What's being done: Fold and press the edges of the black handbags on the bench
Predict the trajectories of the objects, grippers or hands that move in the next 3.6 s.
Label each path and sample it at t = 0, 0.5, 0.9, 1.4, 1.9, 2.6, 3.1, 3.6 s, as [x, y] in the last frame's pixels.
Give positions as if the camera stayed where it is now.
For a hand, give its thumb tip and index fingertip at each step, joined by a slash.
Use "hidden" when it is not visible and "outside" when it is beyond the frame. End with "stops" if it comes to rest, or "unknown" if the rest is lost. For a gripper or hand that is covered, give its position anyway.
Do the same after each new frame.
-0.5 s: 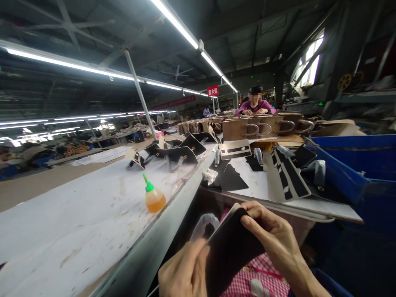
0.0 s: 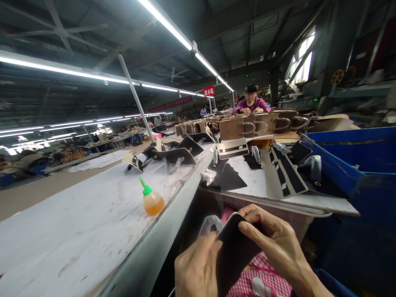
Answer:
black handbag panel with beige backing: [230, 252] [240, 260] [238, 262] [198, 268] [218, 248] [228, 249] [229, 247] [356, 124]
left hand: [214, 242]/[220, 236] [223, 238]/[232, 239] [210, 217]/[216, 233] [187, 224]/[198, 253] [189, 226]/[189, 206] unknown
right hand: [239, 221]/[243, 233] [237, 226]/[245, 242] [251, 223]/[236, 226] [214, 254]/[209, 251] [220, 222]/[226, 229] [189, 238]/[201, 229] [253, 235]/[252, 238] [297, 151]/[297, 149]

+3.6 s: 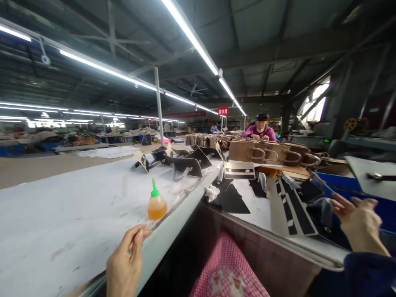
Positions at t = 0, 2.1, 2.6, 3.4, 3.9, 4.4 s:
beige panel with black strips: hidden hidden outside [247, 260] [253, 261] [252, 262]
left hand: [142, 231]/[144, 229] outside unknown

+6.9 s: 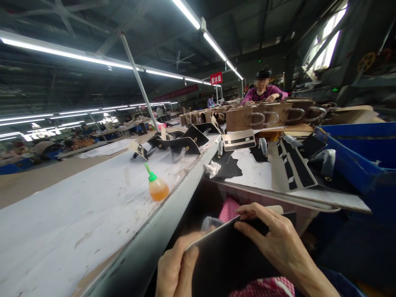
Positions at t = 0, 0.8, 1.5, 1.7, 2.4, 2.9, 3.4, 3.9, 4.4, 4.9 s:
beige panel with black strips: [238, 219] [229, 224] [226, 202] [231, 210] [239, 207] [243, 212] [243, 210] [249, 223] [253, 217] [245, 253]
black handbag panel: [235, 256] [231, 252] [222, 238] [232, 241] [246, 241] [253, 247] [254, 246] [263, 250] [262, 251] [239, 260]
left hand: [197, 246]/[205, 235] [191, 243]/[200, 245] [196, 231]/[202, 237] [201, 241]/[207, 249] [213, 231]/[222, 232] [227, 232]/[241, 229] [228, 229]/[236, 215] [230, 242]/[241, 230] [242, 222]/[253, 220] [241, 233]/[259, 252]
right hand: [236, 216]/[238, 214] [228, 215]/[224, 226] [260, 206]/[258, 207] [256, 202]/[256, 205] [261, 205]/[264, 209] [261, 205]/[267, 212] [255, 212]/[255, 217] [265, 213]/[272, 225] [261, 220]/[269, 232] [235, 236]/[227, 231]

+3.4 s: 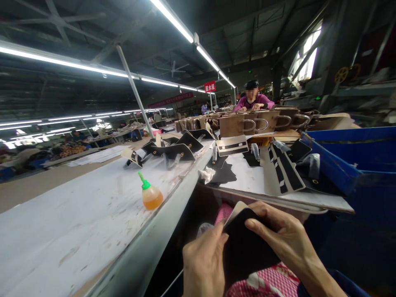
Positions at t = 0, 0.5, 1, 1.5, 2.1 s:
beige panel with black strips: [234, 216] [239, 229] [242, 222] [234, 259] [218, 245]
black handbag panel: [244, 252] [252, 255] [251, 256] [228, 266] [218, 249]
left hand: [221, 236]/[227, 222] [222, 249]/[232, 236] [233, 228]/[243, 226] [229, 238]/[246, 257] [193, 221]/[202, 217]
right hand: [244, 217]/[246, 223] [253, 219]/[260, 230] [250, 225]/[257, 237] [226, 243]/[219, 238] [228, 215]/[234, 221]

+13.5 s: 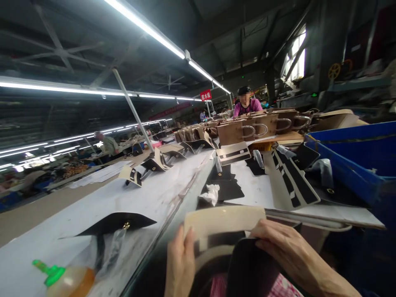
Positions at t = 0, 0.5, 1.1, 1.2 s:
black handbag panel: [260, 268] outside outside outside
beige panel with black strips: [220, 239] [255, 250] [261, 259] [262, 259]
left hand: [191, 224]/[191, 223] [213, 271]/[207, 257] [219, 279]/[223, 259] [218, 281]/[222, 261]
right hand: [256, 235]/[252, 244] [238, 271]/[223, 267] [240, 278]/[219, 276] [239, 278]/[220, 277]

